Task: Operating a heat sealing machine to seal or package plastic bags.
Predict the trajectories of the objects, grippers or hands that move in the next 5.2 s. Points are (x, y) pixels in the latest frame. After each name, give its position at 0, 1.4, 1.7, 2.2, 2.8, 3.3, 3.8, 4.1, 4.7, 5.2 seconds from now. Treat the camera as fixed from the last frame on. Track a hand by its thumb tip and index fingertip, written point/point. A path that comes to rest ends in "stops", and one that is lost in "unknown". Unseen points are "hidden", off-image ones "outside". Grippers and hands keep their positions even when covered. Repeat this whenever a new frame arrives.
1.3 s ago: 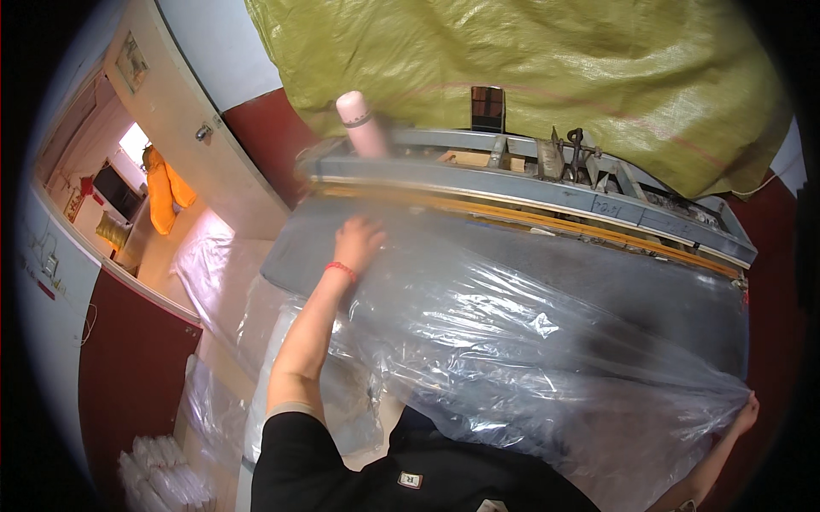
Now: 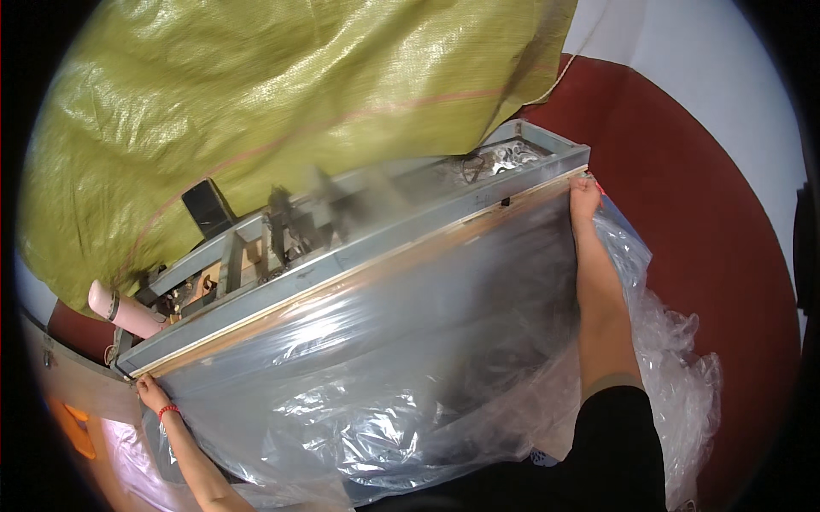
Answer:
large clear plastic bag: (384, 365) (413, 413) (353, 485) (329, 509) (353, 411) (360, 435) (371, 412) (431, 383) (457, 360) (428, 447)
left hand: (143, 371)/(149, 376) (203, 402)/(213, 406) (232, 446)/(232, 447) (223, 464)/(208, 473) (265, 496)/(259, 495) (190, 445)/(181, 435) (160, 398)/(157, 396) (171, 397)/(159, 389) (579, 292)/(566, 278) outside
right hand: (573, 176)/(575, 181) (685, 224)/(690, 220) (407, 313)/(386, 284) (256, 465)/(250, 463) (556, 197)/(547, 194) (621, 215)/(620, 215) (614, 221)/(614, 223) (613, 222)/(616, 227) (613, 224)/(615, 232) (618, 222)/(620, 226)

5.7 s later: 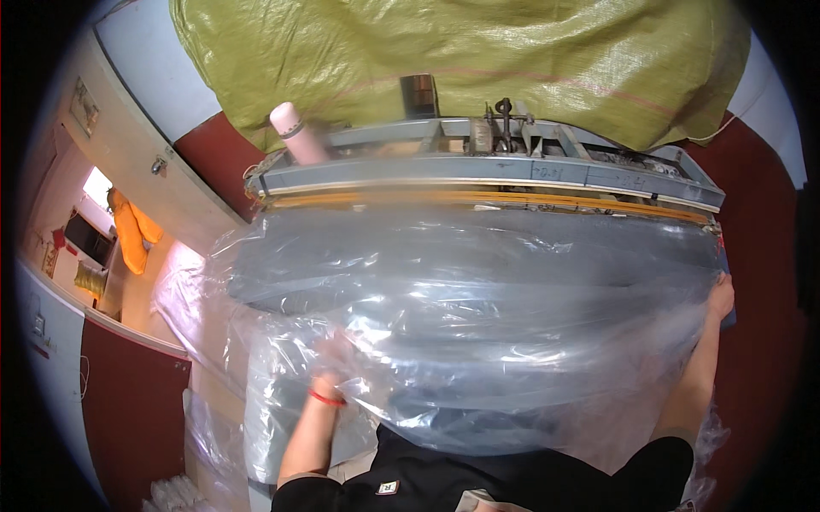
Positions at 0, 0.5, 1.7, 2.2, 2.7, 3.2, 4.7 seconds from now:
large clear plastic bag: (487, 333) (460, 307) (511, 314) (509, 292) (504, 290) (489, 303) (472, 337)
left hand: (329, 334)/(343, 330) (278, 207)/(281, 190) (357, 209)/(356, 207) (308, 198)/(309, 207) (298, 203)/(298, 204) (307, 224)/(307, 223) (268, 271)/(275, 277)
right hand: (724, 273)/(725, 279) (726, 275)/(727, 281) (761, 295)/(758, 290) (692, 216)/(692, 223) (701, 219)/(695, 224) (735, 234)/(743, 227) (667, 270)/(670, 277)

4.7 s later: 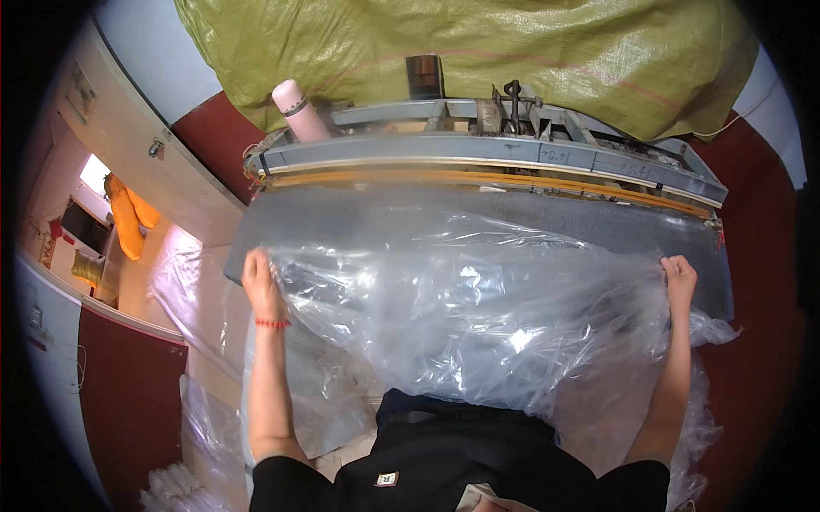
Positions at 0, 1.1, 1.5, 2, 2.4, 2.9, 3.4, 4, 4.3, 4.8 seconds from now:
large clear plastic bag: (474, 320) (516, 313) (517, 311) (522, 314) (500, 293) (499, 284) (494, 292) (491, 357) (470, 349) (438, 313)
left hand: (264, 253)/(271, 258) (422, 232)/(426, 214) (418, 205)/(417, 201) (430, 210)/(423, 205) (352, 176)/(355, 183) (341, 179)/(335, 185) (342, 205)/(328, 196) (440, 276)/(445, 276) (399, 287)/(383, 257) (193, 293)/(189, 285)
right hand: (667, 260)/(670, 267) (692, 295)/(694, 304) (695, 293)/(695, 303) (713, 287)/(712, 293) (668, 212)/(666, 218) (648, 200)/(650, 206) (664, 255)/(666, 268) (512, 272)/(513, 240) (485, 226)/(480, 221) (706, 205)/(701, 207)

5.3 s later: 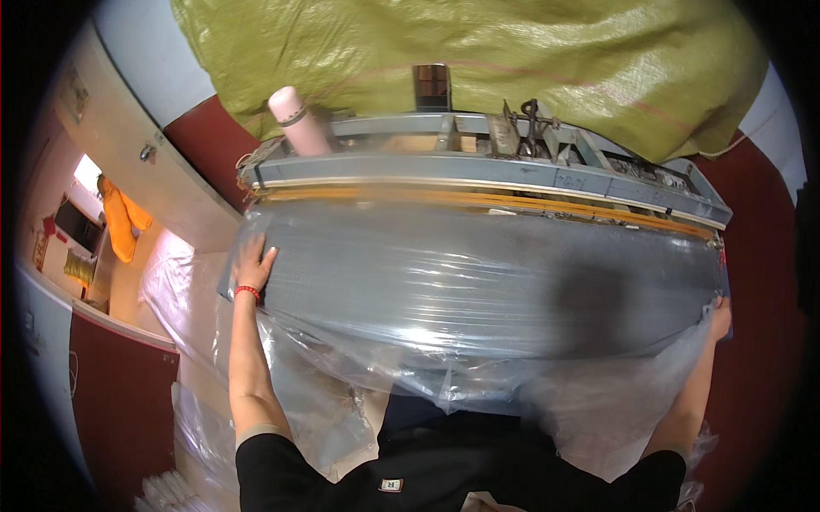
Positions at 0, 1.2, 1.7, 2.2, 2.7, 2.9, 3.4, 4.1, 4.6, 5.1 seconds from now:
large clear plastic bag: (474, 314) (521, 340) (549, 338) (530, 331) (535, 351) (522, 351) (476, 351) (485, 343) (488, 348) (514, 357)
right hand: (720, 297)/(722, 303) (719, 293)/(719, 301) (716, 292)/(716, 301) (719, 295)/(720, 301) (718, 293)/(719, 299) (718, 290)/(719, 296) (721, 293)/(721, 300) (720, 291)/(720, 298) (718, 290)/(717, 294) (756, 315)/(757, 306)

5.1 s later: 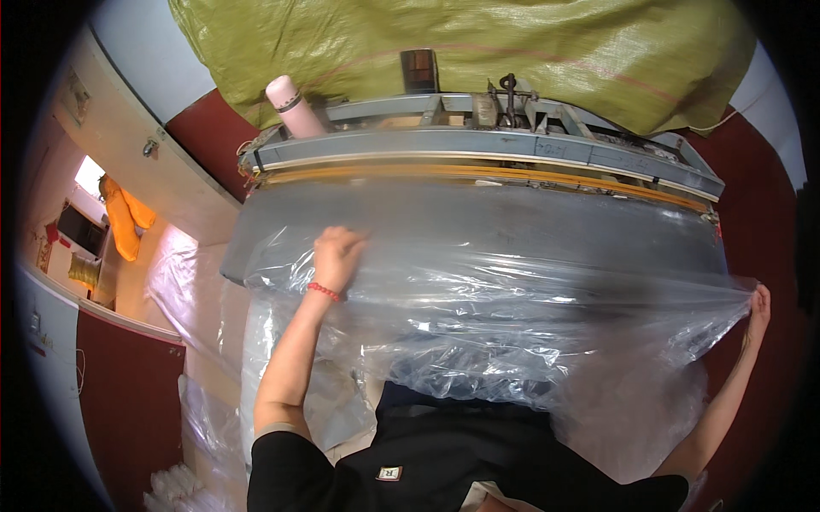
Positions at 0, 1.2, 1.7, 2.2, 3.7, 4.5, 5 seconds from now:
large clear plastic bag: (506, 326) (484, 280) (466, 281) (465, 296) (500, 319) (501, 312) (502, 319)
left hand: (363, 246)/(362, 238) (300, 175)/(302, 182) (306, 186)/(303, 186) (314, 259)/(309, 244) (402, 358)/(413, 350) (363, 268)/(365, 250) (344, 265)/(336, 237)
right hand: (757, 295)/(758, 285) (691, 206)/(693, 209) (670, 175)/(675, 174) (601, 216)/(606, 218) (694, 255)/(699, 261) (698, 259)/(702, 267) (710, 291)/(711, 300)

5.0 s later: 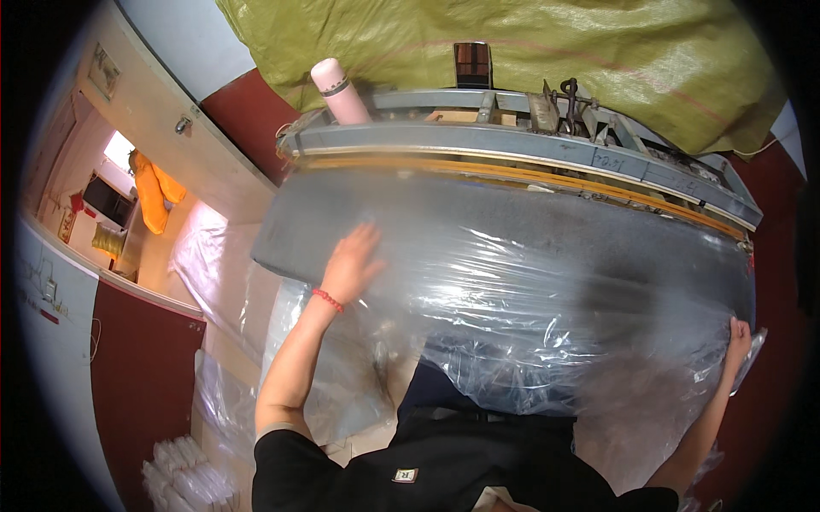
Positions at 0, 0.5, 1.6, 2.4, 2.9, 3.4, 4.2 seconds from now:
large clear plastic bag: (532, 326) (542, 326) (520, 298) (616, 338) (684, 473) (612, 418) (612, 418)
clear plastic film sheet: (243, 294) (243, 294) (243, 294) (243, 294) (243, 294) (243, 294) (278, 325)
left hand: (383, 261)/(376, 231) (379, 219)/(372, 214) (331, 163)/(337, 166) (541, 359)/(546, 350) (551, 370)/(569, 360) (412, 320)/(417, 313) (288, 350)/(282, 346)
right hand: (735, 320)/(735, 329) (745, 341)/(742, 346) (730, 234)/(732, 236) (675, 387)/(683, 400) unknown

